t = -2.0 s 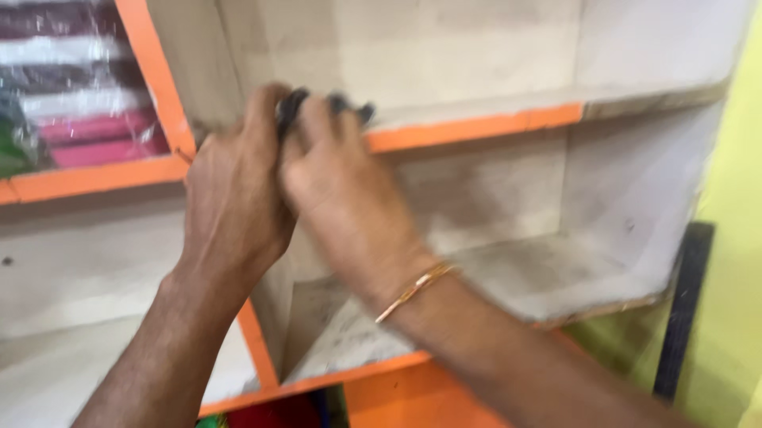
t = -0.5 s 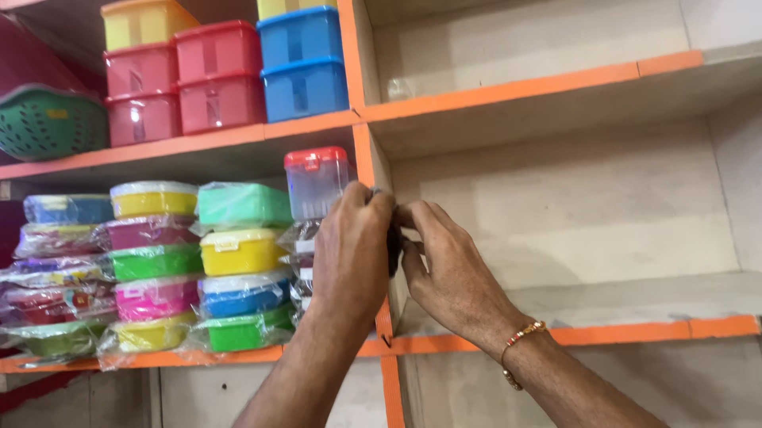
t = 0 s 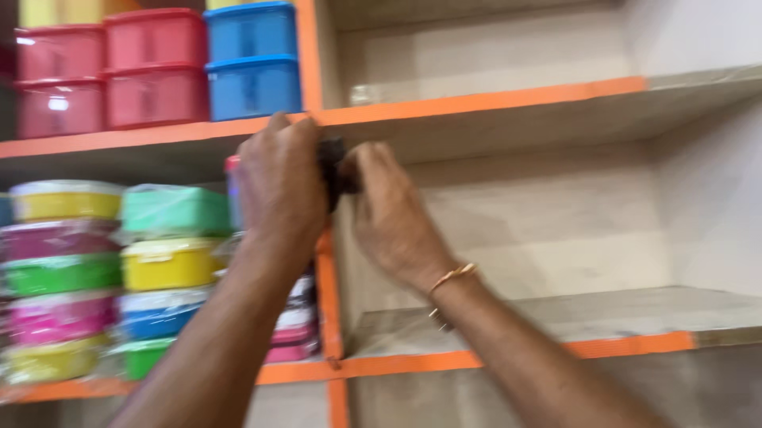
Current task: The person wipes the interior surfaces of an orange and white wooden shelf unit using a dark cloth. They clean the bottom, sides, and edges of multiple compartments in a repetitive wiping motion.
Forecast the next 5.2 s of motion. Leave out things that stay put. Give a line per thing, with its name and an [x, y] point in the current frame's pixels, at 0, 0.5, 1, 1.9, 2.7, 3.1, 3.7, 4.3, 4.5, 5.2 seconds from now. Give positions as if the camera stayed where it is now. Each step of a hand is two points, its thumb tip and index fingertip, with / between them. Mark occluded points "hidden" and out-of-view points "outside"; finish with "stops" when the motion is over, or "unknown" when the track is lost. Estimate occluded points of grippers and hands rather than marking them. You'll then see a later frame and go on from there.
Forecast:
dark grey cloth: [332, 170] [346, 234] [392, 274] [351, 341] [607, 320] [696, 330] outside outside [712, 313] [622, 283]
left hand: [311, 145]/[313, 139] [318, 240]/[327, 213] [357, 284]/[377, 256] [343, 303]/[340, 305] [528, 306]/[529, 287] [640, 327]/[664, 282] [633, 328]/[669, 301] [632, 335]/[668, 301] [622, 345]/[633, 272] [519, 323]/[525, 260]
right hand: [367, 188]/[350, 168] [382, 219]/[359, 170] [389, 280]/[384, 250] [381, 362]/[372, 345] [622, 317]/[593, 289] [712, 335]/[707, 303] outside outside [754, 325]/[727, 300] [617, 299]/[614, 277]

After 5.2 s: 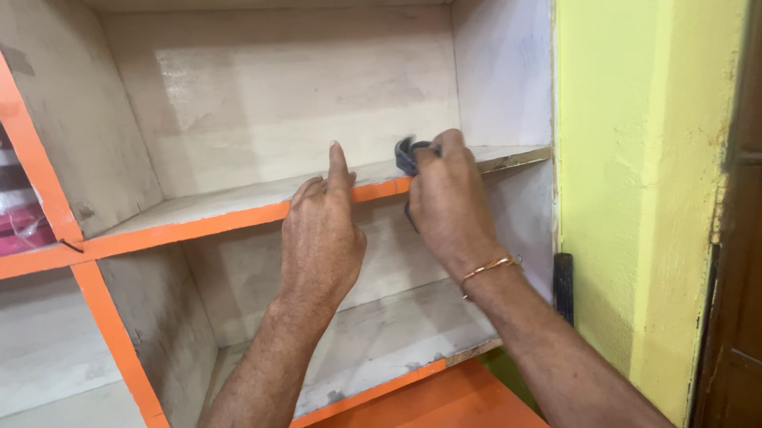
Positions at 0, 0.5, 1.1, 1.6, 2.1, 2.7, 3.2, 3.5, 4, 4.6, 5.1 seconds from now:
dark grey cloth: [412, 160] [415, 187] [276, 165] [284, 198] [337, 299] [346, 334] [374, 309] [350, 327] [367, 327] [396, 311] [350, 350]
left hand: [326, 214]/[326, 146] [327, 218]/[334, 153] [247, 197]/[229, 124] [315, 261]/[317, 212] [338, 314]/[331, 293] [324, 335]/[318, 309] [298, 360]/[309, 311] [304, 343]/[308, 312] [301, 350]/[304, 322] [297, 360]/[303, 319] [318, 348]/[317, 312]
right hand: [407, 176]/[406, 156] [434, 188]/[429, 157] [275, 179]/[290, 181] [343, 244]/[342, 230] [377, 284]/[368, 276] [343, 324]/[341, 307] [372, 317]/[377, 288] [358, 336]/[356, 321] [366, 340]/[366, 324] [391, 328]/[401, 310] [338, 371]/[330, 361]

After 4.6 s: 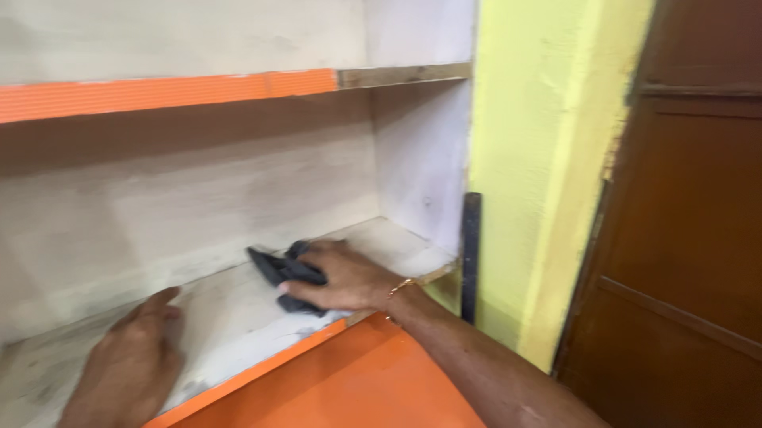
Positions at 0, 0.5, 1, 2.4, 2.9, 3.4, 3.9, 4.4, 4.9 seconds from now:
dark grey cloth: [292, 276] [232, 324] [252, 285] [294, 257] [257, 264] [187, 299] [223, 268] [227, 275] [222, 281]
left hand: [157, 342]/[166, 290] [188, 324]/[188, 280] [206, 307]/[207, 290] [157, 335]/[155, 277] [155, 340]/[149, 281] [161, 318]/[142, 278] [255, 283]/[255, 255] [250, 301]/[244, 271] [252, 297]/[242, 268]
right hand: [285, 295]/[298, 274] [214, 350]/[205, 338] [230, 309]/[227, 286] [270, 268]/[279, 263] [237, 281]/[255, 278] [200, 260]/[200, 235] [265, 267]/[254, 252] [250, 266]/[244, 248] [256, 272]/[240, 255]

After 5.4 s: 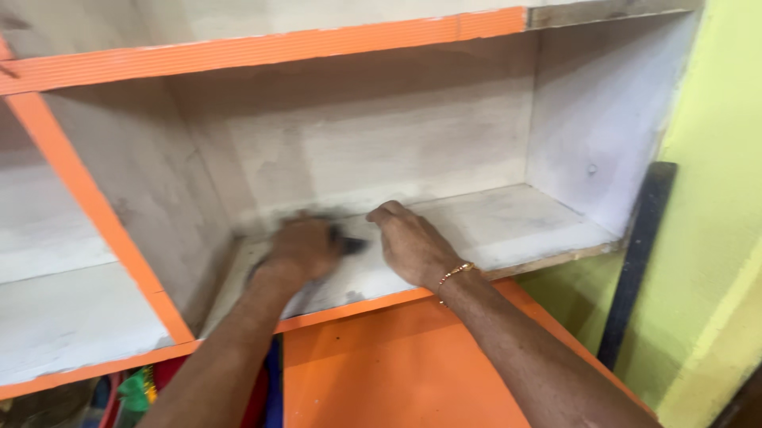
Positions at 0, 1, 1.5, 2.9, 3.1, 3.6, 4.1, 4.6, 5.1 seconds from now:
dark grey cloth: [316, 244] [323, 238] [325, 245] [278, 238] [288, 229] [278, 237] [321, 259] [312, 253] [313, 253]
left hand: [346, 241]/[328, 243] [330, 252]/[324, 238] [343, 247]/[332, 218] [297, 259]/[287, 254] [339, 238]/[317, 229] [278, 262]/[274, 246] [347, 271]/[345, 267] [346, 269]/[350, 259] [343, 273]/[341, 261]
right hand: [391, 231]/[372, 216] [363, 233]/[354, 221] [346, 226]/[345, 212] [347, 211]/[346, 212] [342, 214]/[345, 217] [330, 225]/[331, 225] [336, 216]/[333, 215] [338, 210]/[339, 225] [340, 209]/[341, 230]

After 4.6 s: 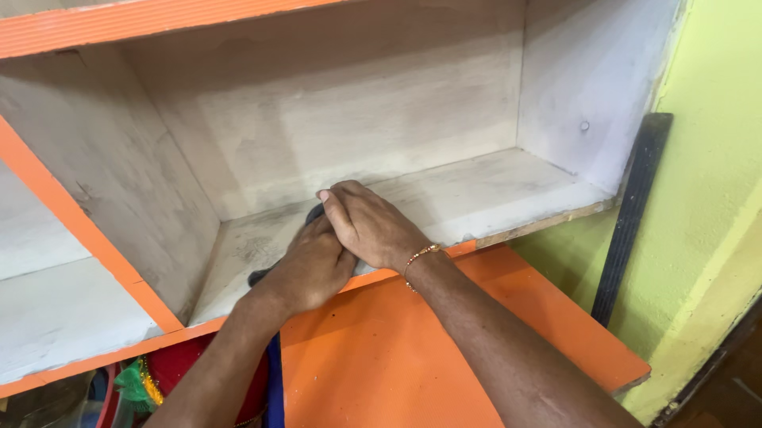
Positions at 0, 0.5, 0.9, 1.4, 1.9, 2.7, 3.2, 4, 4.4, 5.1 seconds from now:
dark grey cloth: [305, 238] [306, 238] [301, 247] [310, 253] [330, 238] [414, 218] [536, 183] [479, 188] [528, 165] [509, 176]
left hand: [340, 252]/[343, 243] [336, 256]/[334, 245] [320, 268]/[311, 238] [336, 281]/[329, 251] [393, 246]/[353, 208] [397, 219]/[400, 185] [457, 216]/[453, 211] [439, 216]/[433, 209] [430, 210]/[431, 200] [436, 222]/[419, 199]
right hand: [327, 191]/[330, 208] [329, 190]/[332, 212] [327, 204]/[332, 213] [325, 203]/[328, 217] [371, 185]/[385, 154] [422, 226]/[420, 230] [534, 191]/[528, 179] [481, 179]/[500, 148] [501, 192]/[505, 203] [488, 200]/[497, 174]

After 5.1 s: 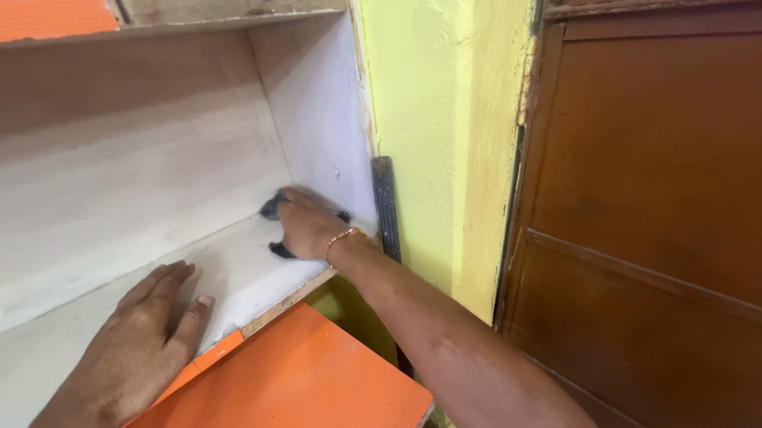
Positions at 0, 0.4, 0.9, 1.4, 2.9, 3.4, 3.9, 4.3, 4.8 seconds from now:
dark grey cloth: [288, 219] [289, 230] [248, 242] [284, 228] [246, 243] [255, 229] [183, 276] [169, 285] [72, 361]
left hand: [199, 300]/[179, 272] [181, 301]/[172, 264] [161, 313]/[164, 253] [165, 328]/[163, 267] [165, 317]/[156, 259] [166, 297]/[145, 246] [120, 308]/[87, 247] [35, 385]/[38, 299] [20, 383]/outside
right hand: [269, 251]/[276, 218] [247, 262]/[258, 232] [223, 258]/[239, 247] [276, 233]/[282, 230] [236, 258]/[222, 247] [238, 241]/[245, 236] [166, 245]/[183, 220] [184, 296]/[164, 290] [106, 405]/[113, 389]

